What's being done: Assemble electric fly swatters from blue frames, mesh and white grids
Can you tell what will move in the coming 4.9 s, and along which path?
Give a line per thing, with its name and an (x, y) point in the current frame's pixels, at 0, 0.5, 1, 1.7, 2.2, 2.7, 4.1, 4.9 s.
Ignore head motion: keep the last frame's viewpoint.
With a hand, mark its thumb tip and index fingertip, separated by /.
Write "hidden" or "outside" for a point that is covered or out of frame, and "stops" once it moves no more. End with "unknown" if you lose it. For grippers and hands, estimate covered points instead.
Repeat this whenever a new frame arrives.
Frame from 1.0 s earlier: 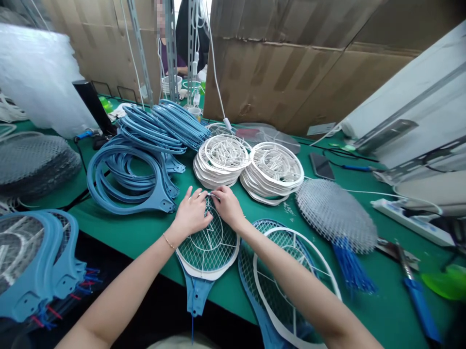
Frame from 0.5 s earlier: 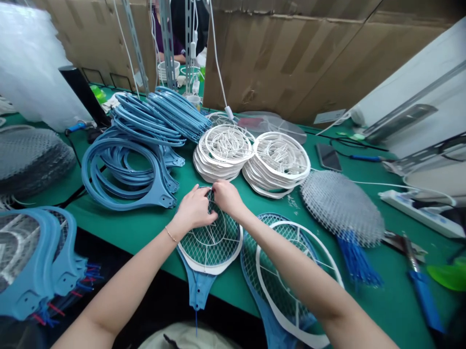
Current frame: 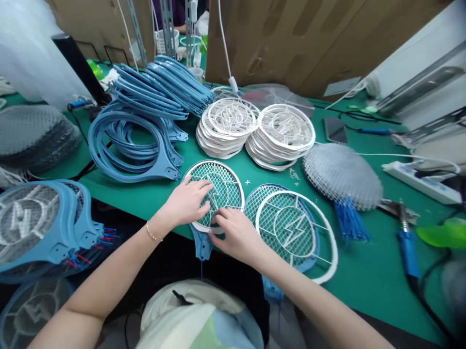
white lightning-bolt grid: (294, 234) (294, 234) (294, 234) (291, 234) (281, 227) (280, 228) (280, 226) (285, 228)
left hand: (208, 199)/(215, 185) (206, 218)/(214, 182) (205, 231)/(218, 181) (279, 229)/(277, 205) (300, 202)/(291, 185) (297, 213)/(281, 197) (276, 269)/(292, 222) (267, 262)/(282, 242)
right hand: (212, 233)/(214, 229) (207, 231)/(209, 230) (207, 230)/(210, 231) (311, 201)/(308, 195) (302, 190)/(295, 193) (294, 190)/(284, 189) (281, 268)/(284, 274) outside

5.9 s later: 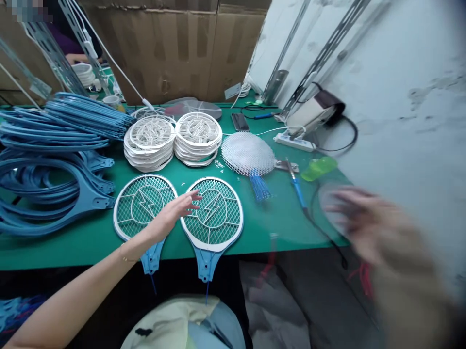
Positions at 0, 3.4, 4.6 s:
blue soldering iron: (297, 188) (297, 186) (248, 188)
left hand: (188, 199)/(199, 191) (221, 234)/(225, 202) (221, 235)/(225, 202)

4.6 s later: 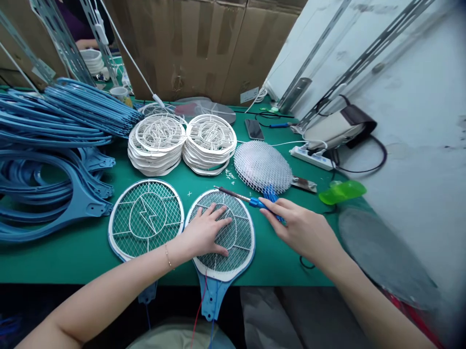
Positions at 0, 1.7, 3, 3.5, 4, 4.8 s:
blue soldering iron: (261, 205) (270, 210) (296, 307) (294, 301) (293, 294) (365, 245)
right hand: (263, 210)/(258, 199) (278, 219)/(271, 209) (319, 320)/(301, 302) (318, 311)/(295, 296) (316, 306)/(292, 287) (360, 261)/(355, 243)

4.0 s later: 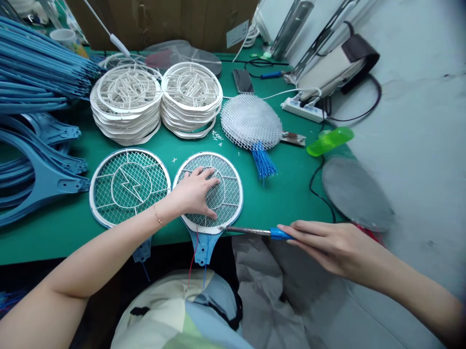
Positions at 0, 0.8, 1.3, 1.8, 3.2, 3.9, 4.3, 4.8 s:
blue soldering iron: (277, 234) (343, 183) (301, 164) stops
left hand: (216, 220)/(220, 181) (217, 220)/(221, 180) (217, 217)/(219, 190) (211, 238)/(217, 194) (207, 229)/(220, 179) (207, 238)/(221, 182) (216, 227)/(223, 175) (215, 228)/(223, 176)
right hand: (297, 240)/(276, 229) (340, 198)/(337, 183) (247, 221)/(238, 204) (202, 272)/(195, 271) (208, 250)/(206, 257) (210, 262)/(209, 249) (218, 250)/(209, 244) (210, 253)/(203, 250)

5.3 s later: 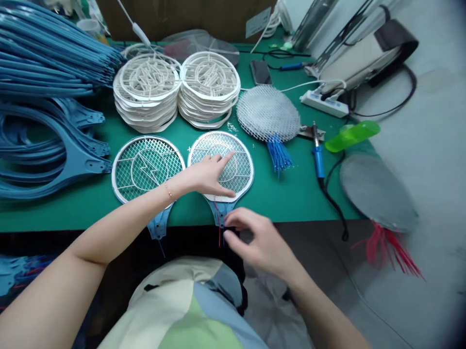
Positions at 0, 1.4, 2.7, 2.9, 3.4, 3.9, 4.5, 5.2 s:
blue swatter frame with mesh: (149, 179) (149, 179) (138, 189) (182, 182) (179, 174) (206, 168) (205, 170) (205, 165)
white lightning-bolt grid: (149, 172) (149, 172) (147, 176) (180, 171) (178, 164) (206, 161) (205, 163) (205, 156)
blue swatter frame with mesh: (221, 174) (221, 174) (221, 174) (221, 174) (209, 177) (207, 174) (205, 173) (205, 168)
white lightning-bolt grid: (221, 166) (221, 166) (221, 166) (221, 166) (208, 169) (208, 168) hidden hidden
fine round mesh with red wire: (221, 164) (221, 164) (221, 164) (221, 164) (208, 167) (207, 166) hidden hidden
left hand: (232, 197)/(234, 152) (155, 222)/(159, 181) (98, 213)/(98, 200) (130, 188)/(138, 178) (139, 177)/(137, 166) (180, 160)/(176, 156) (176, 165)/(174, 157) (209, 190)/(215, 170)
right hand: (230, 231)/(229, 232) (162, 245)/(151, 248) (155, 226)/(151, 222) (205, 213)/(207, 208) (246, 156)/(243, 162) (240, 158)/(242, 151) (238, 162)/(239, 154) (209, 184)/(219, 160)

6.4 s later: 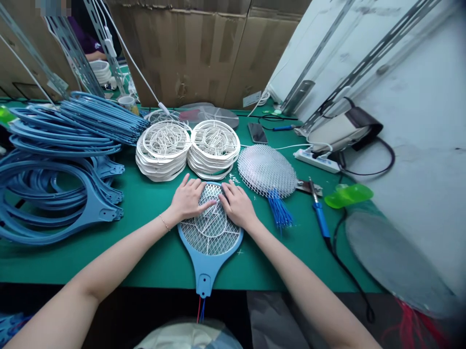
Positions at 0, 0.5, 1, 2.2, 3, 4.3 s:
blue swatter frame with mesh: (210, 227) (210, 227) (210, 227) (210, 227) (210, 227) (200, 301)
white lightning-bolt grid: (211, 218) (211, 218) (211, 218) (211, 218) (211, 218) (197, 288)
blue swatter frame with mesh: (210, 230) (210, 230) (210, 230) (210, 230) (210, 230) (200, 307)
left hand: (217, 207)/(210, 181) (218, 220)/(212, 188) (217, 213)/(212, 187) (212, 214)/(207, 186) (204, 216)/(197, 191) (131, 257)/(137, 246)
right hand: (220, 195)/(221, 184) (210, 207)/(211, 189) (230, 202)/(233, 183) (216, 202)/(221, 184) unknown

